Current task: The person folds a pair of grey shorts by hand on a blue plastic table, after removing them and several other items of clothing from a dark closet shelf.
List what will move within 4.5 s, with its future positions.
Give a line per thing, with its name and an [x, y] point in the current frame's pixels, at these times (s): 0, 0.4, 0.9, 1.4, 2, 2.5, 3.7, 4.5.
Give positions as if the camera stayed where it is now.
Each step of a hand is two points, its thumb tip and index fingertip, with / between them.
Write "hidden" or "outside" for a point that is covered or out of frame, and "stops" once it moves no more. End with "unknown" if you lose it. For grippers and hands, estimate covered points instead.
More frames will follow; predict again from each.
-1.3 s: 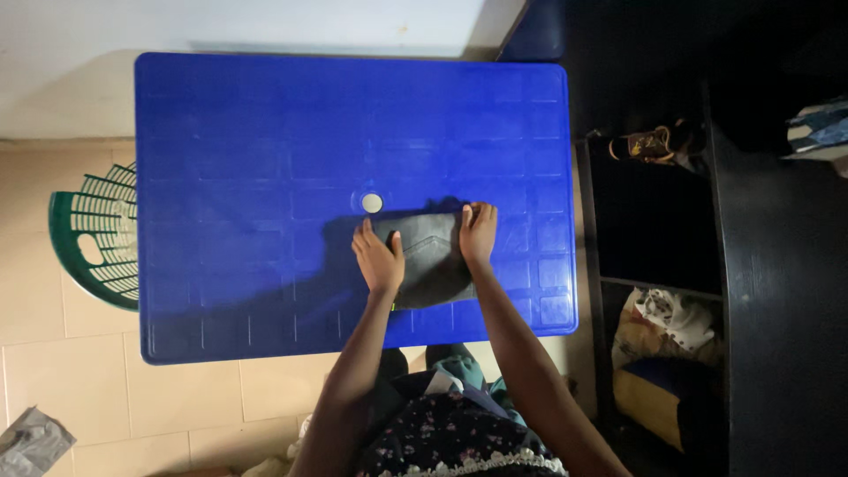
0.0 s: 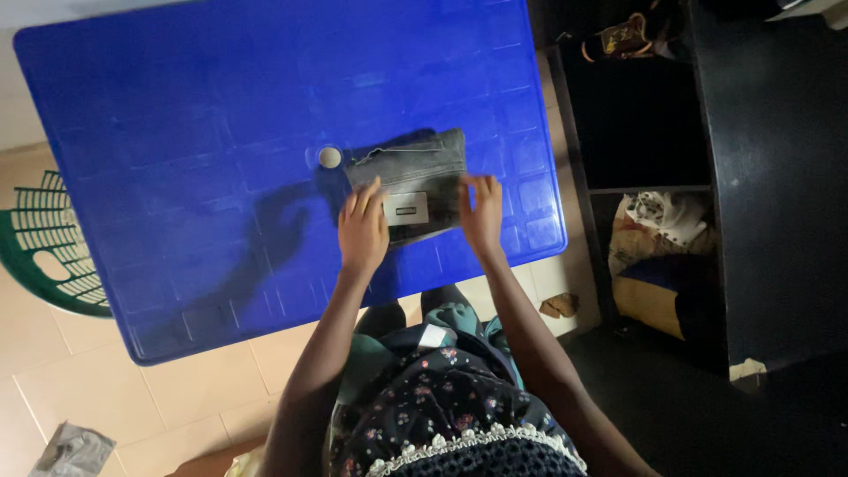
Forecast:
folded grey shorts: [408, 187] [417, 185] [411, 186] [402, 189] [404, 193] [408, 194] [424, 211] [417, 207]
left hand: [379, 218]/[385, 195] [412, 210]/[402, 175] [412, 209]/[399, 176] [349, 152]/[345, 175] [351, 176]/[341, 181] [371, 212]/[352, 216] [410, 197]/[388, 169] [381, 211]/[367, 190]
right hand: [460, 189]/[457, 183] [451, 169]/[464, 169] [454, 131]/[457, 142] [446, 170]/[462, 170] [449, 169]/[458, 164] [459, 189]/[475, 178] [444, 176]/[461, 180] [461, 164]/[462, 167]

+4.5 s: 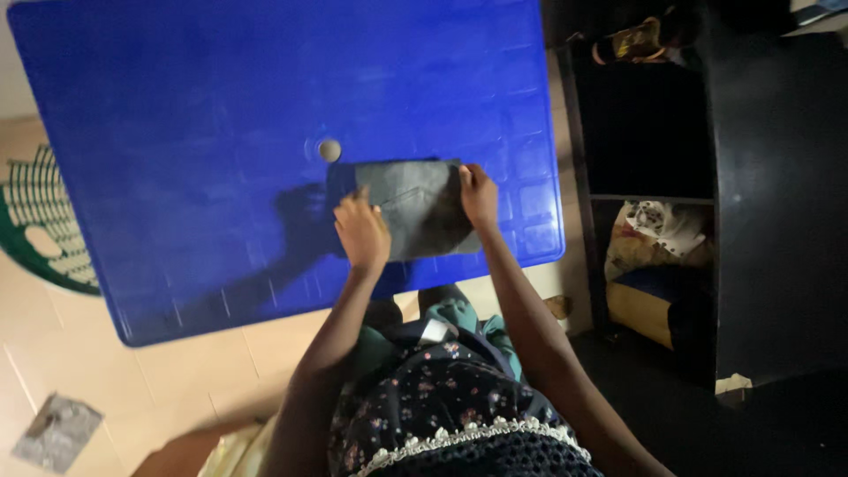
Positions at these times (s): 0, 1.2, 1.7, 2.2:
folded grey shorts: [417, 208] [418, 227] [529, 244] [741, 321]
left hand: [381, 210]/[367, 188] [368, 211]/[380, 215] [498, 232]/[495, 202] [753, 323]/[770, 291]
right hand: [464, 167]/[465, 169] [469, 228]/[459, 230] [578, 266]/[591, 232] [740, 359]/[778, 318]

